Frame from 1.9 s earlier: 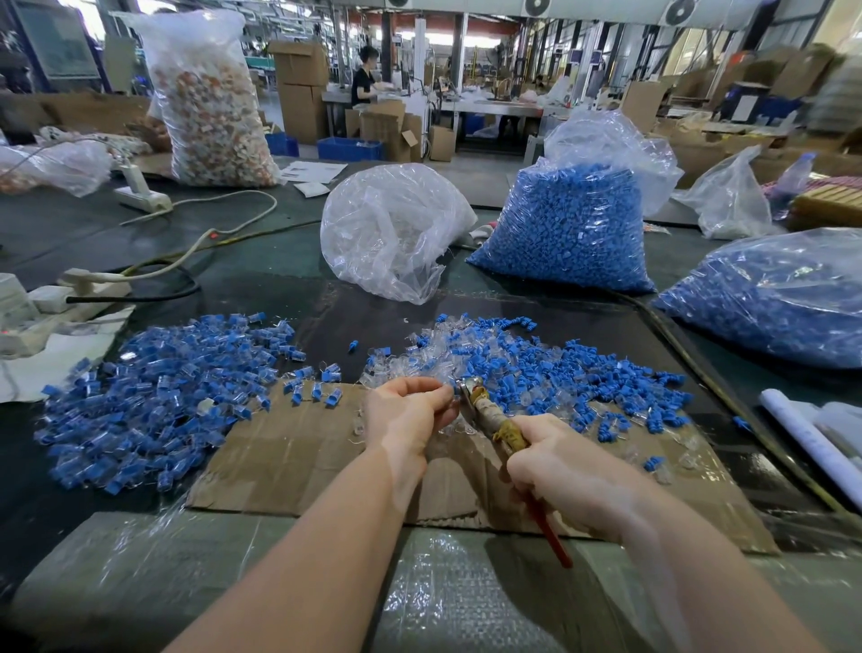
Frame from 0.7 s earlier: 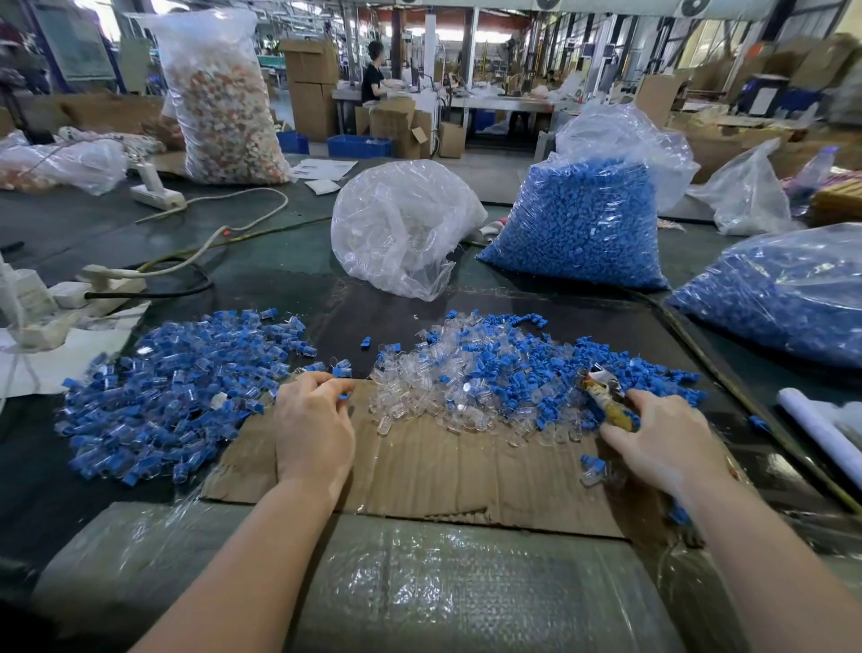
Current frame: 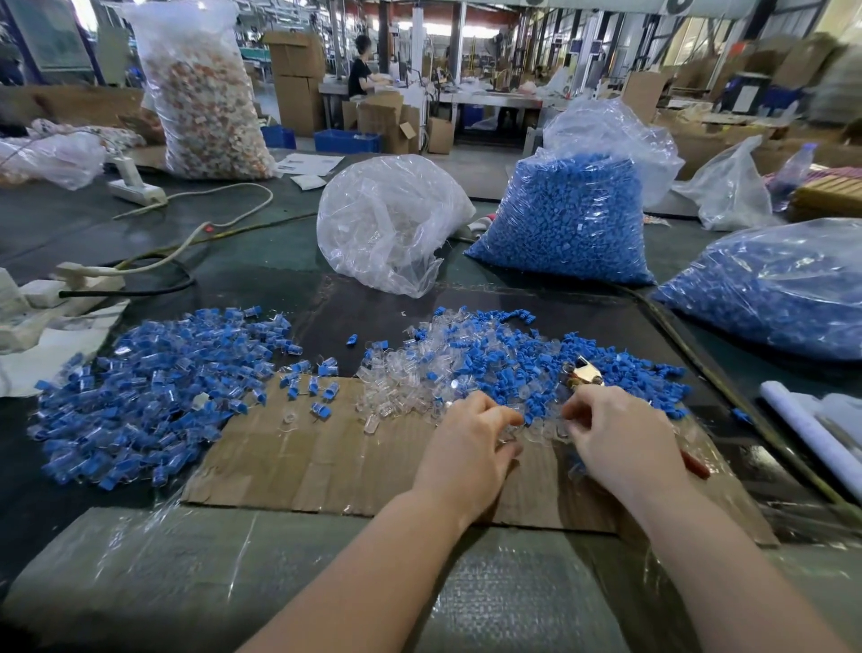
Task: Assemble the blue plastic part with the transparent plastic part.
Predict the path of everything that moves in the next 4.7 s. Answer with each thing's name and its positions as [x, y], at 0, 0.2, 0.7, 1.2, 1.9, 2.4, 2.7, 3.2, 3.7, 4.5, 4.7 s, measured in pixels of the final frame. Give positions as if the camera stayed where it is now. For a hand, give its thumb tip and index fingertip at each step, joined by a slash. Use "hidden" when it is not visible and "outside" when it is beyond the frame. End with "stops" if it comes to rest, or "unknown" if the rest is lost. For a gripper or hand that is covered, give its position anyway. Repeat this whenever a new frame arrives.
small blue plastic part: hidden hidden hidden hidden [514, 371] [484, 414] [484, 421] stops
left hand: [525, 435]/[527, 405] [514, 432]/[514, 417] [480, 419]/[484, 407] [482, 414]/[485, 416] [484, 418]/[491, 415] [469, 415]/[478, 412] [473, 418]/[483, 414] [471, 413]/[485, 413] [478, 416]/[486, 414] stops
right hand: [560, 405]/[558, 404] [553, 429]/[572, 424] [524, 401]/[518, 390] [544, 393]/[534, 387] [513, 365]/[512, 372] [488, 419]/[490, 425] [488, 428]/[496, 439] [479, 435]/[476, 411] [485, 428]/[492, 436] [488, 428]/[491, 429] [486, 431]/[493, 437]

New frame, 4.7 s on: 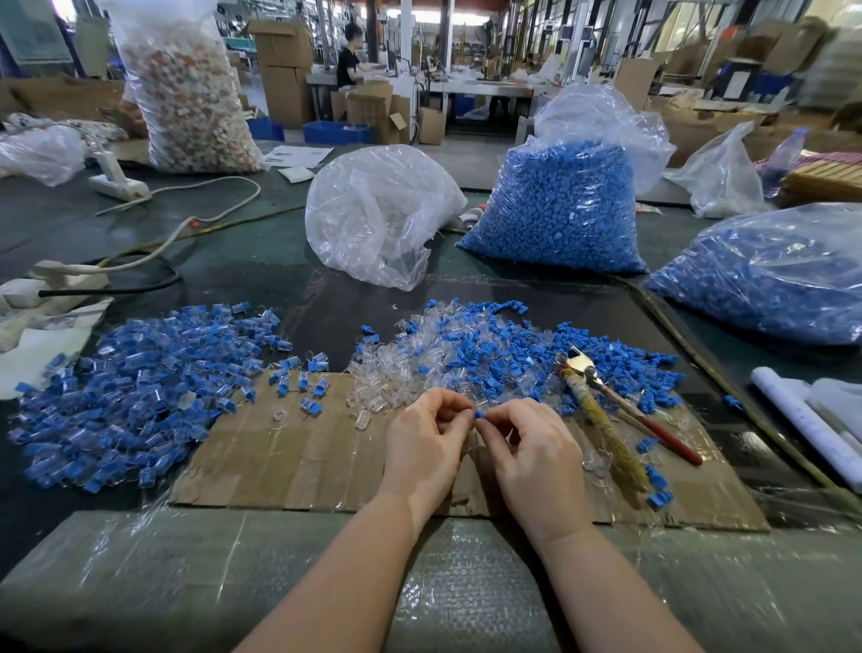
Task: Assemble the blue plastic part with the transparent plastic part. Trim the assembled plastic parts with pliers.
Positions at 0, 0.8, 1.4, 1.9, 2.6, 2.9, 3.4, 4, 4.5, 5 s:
pliers with red and taped handles: [607, 407] [607, 407] [601, 404] [538, 402] [521, 421] [521, 420] [524, 420] [590, 392] [602, 394] [597, 399]
small blue plastic part: [480, 413] [477, 413] [472, 407] [463, 375] [460, 382] [460, 380] [458, 377] hidden hidden hidden
small transparent plastic part: [475, 409] [473, 409] [470, 403] [460, 377] [457, 382] [458, 380] [455, 377] hidden hidden hidden
left hand: [472, 410]/[477, 408] [471, 410]/[477, 408] [467, 405]/[471, 403] [459, 380]/[463, 380] [448, 378]/[452, 380] [448, 378]/[452, 381] [446, 375]/[452, 376] [364, 375]/[361, 360] [286, 413]/[300, 389] [442, 393]/[435, 380]
right hand: [479, 423]/[486, 429] [476, 422]/[484, 427] [587, 417]/[622, 408] [526, 420]/[542, 440] [521, 453]/[526, 450] [519, 451]/[521, 451] [518, 454]/[512, 450] [578, 401]/[592, 354] [579, 398]/[608, 375] [558, 391]/[582, 381]

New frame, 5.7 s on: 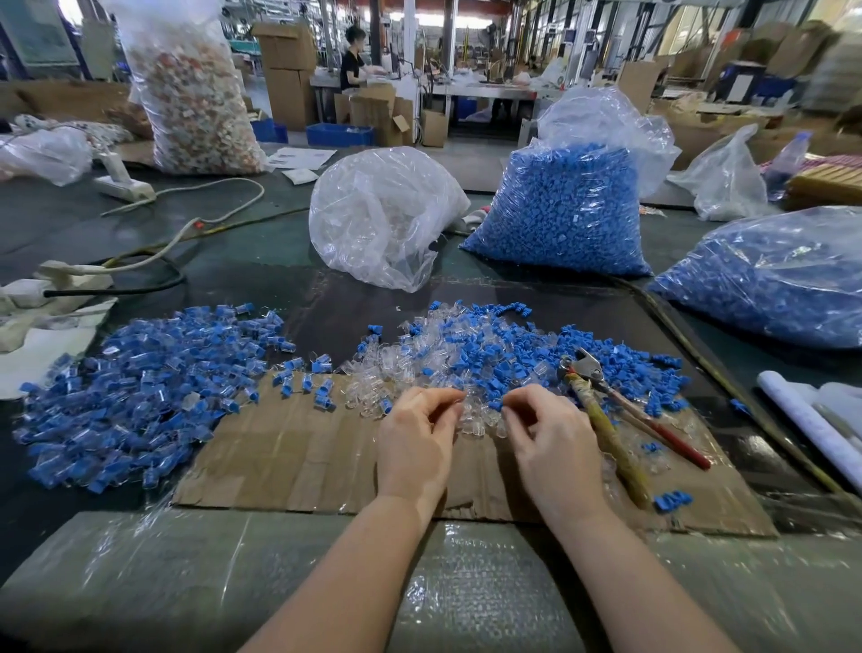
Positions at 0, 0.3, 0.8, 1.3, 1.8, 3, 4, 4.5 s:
pliers with red and taped handles: [613, 408] [613, 408] [613, 408] [613, 408] [613, 408] [536, 390] [518, 408] [520, 417]
small blue plastic part: [496, 404] [483, 410] [485, 414] [479, 419] [479, 419] [464, 366] [453, 372] [460, 378]
small transparent plastic part: [463, 400] [469, 406] [481, 412] [476, 412] [478, 413] [460, 363] [450, 368] [458, 374]
left hand: [459, 401]/[464, 390] [466, 405]/[474, 408] [476, 416]/[488, 412] [470, 412]/[483, 407] [478, 414]/[481, 411] [461, 368]/[462, 360] [445, 367]/[446, 363] [450, 377]/[452, 371]
right hand: [503, 408]/[498, 407] [487, 415]/[490, 420] [485, 417]/[494, 431] [479, 427]/[474, 406] [481, 428]/[478, 404] [530, 398]/[533, 423] [522, 444]/[511, 435] [521, 435]/[522, 444]

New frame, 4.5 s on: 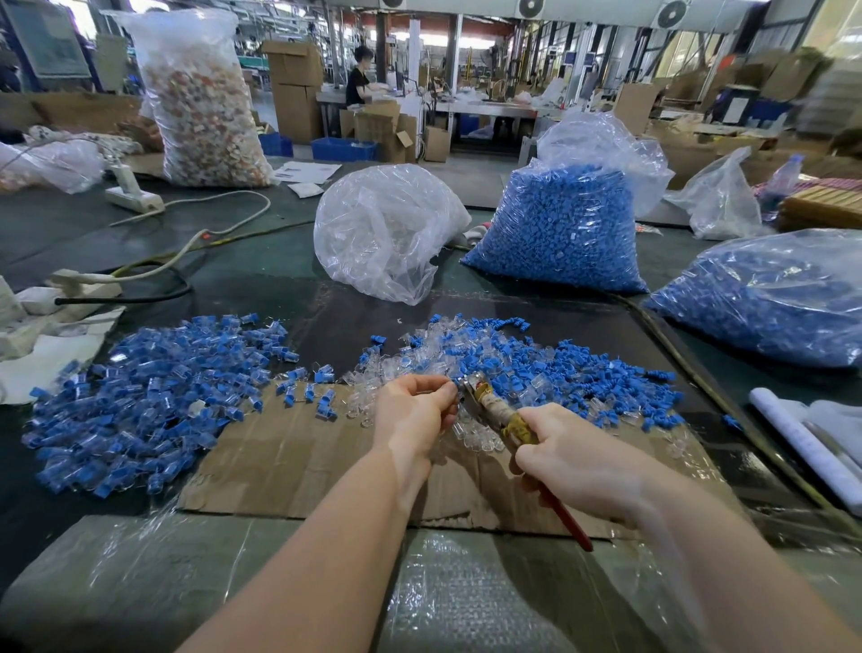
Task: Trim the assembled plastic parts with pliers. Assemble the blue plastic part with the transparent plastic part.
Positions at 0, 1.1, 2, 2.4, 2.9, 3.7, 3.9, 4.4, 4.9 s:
pliers with red and taped handles: [516, 429] [602, 413] [609, 419] [609, 419] [609, 419] [609, 419] [609, 419] [609, 419] [597, 411]
small blue plastic part: hidden hidden hidden [522, 403] [488, 420] [472, 428] stops
left hand: [449, 389]/[451, 384] [421, 396]/[424, 384] [483, 429]/[479, 408] [465, 420]/[465, 417] [449, 412]/[466, 405] [464, 425]/[475, 421] [461, 423]/[473, 419] [468, 427]/[477, 426] [465, 423]/[471, 422]
right hand: [517, 448]/[518, 456] [580, 411]/[608, 384] [519, 409]/[531, 403] [513, 407]/[526, 409] [497, 429]/[491, 411] [469, 439]/[480, 442] [468, 440]/[473, 419] [463, 442]/[467, 427] [580, 415]/[620, 411]

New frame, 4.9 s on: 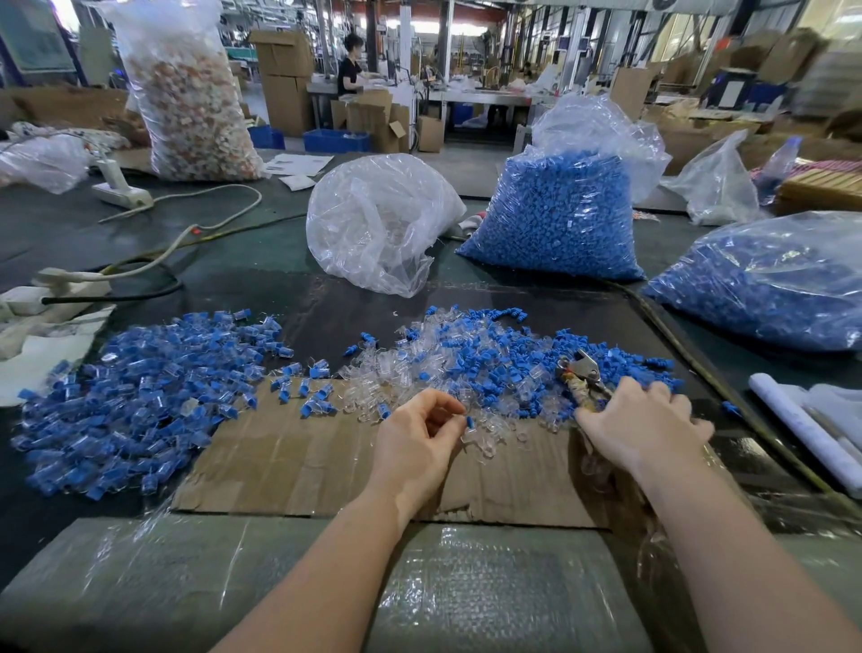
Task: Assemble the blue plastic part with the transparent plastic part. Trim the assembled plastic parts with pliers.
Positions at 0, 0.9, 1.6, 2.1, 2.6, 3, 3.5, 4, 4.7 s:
pliers with red and taped handles: [597, 400] [533, 382] [500, 416] [500, 417] [516, 417] [584, 401] [593, 403] [605, 405] [605, 405]
small blue plastic part: [469, 421] [455, 371] [441, 379] [444, 379] [434, 378] hidden hidden hidden hidden
small transparent plastic part: [466, 416] [451, 368] [438, 375] [442, 375] [432, 374] hidden hidden hidden hidden
small transparent plastic part: hidden hidden hidden hidden hidden hidden hidden [449, 409] [471, 403]
left hand: [464, 415]/[469, 414] [449, 373]/[451, 368] [431, 379]/[433, 376] [434, 377]/[438, 372] [427, 378]/[431, 374] [311, 380]/[314, 370] [424, 411]/[423, 395] [447, 404]/[452, 395] [470, 404]/[478, 399]
right hand: [579, 404]/[619, 400] [529, 395]/[533, 416] [512, 456]/[501, 451] [509, 454]/[502, 453] [501, 453]/[489, 403] [552, 408]/[585, 364] [563, 401]/[598, 367] [515, 403]/[508, 395] [506, 405]/[500, 394]

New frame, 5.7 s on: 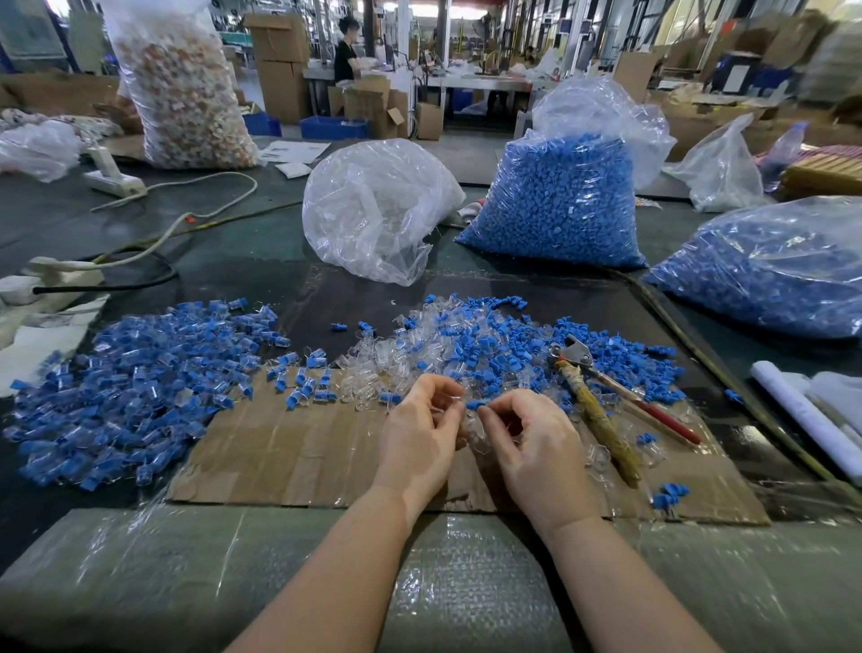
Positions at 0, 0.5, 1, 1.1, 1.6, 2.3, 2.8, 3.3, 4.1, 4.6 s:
pliers with red and taped handles: [605, 394] [605, 394] [605, 394] [605, 394] [589, 388] [589, 388] [512, 389] [501, 410] stops
small blue plastic part: [475, 404] [475, 408] [476, 411] [475, 412] [473, 411] [470, 407] [450, 366] [440, 372] stops
small transparent plastic part: [462, 399] [470, 405] [470, 406] [471, 405] [470, 406] [466, 402] [446, 365] [438, 368] stops
left hand: [460, 402]/[468, 394] [465, 407]/[475, 401] [464, 404]/[474, 401] [466, 404]/[474, 402] [467, 408]/[470, 402] [463, 402]/[465, 398] [446, 369]/[444, 366] [433, 369]/[435, 366] stops
right hand: [480, 410]/[486, 420] [475, 416]/[486, 425] [473, 418]/[472, 398] [474, 418]/[470, 399] [573, 384]/[607, 369] [585, 394]/[612, 394] [507, 399]/[519, 422] [508, 443]/[511, 442] [504, 440]/[499, 436] [497, 427]/[504, 440]

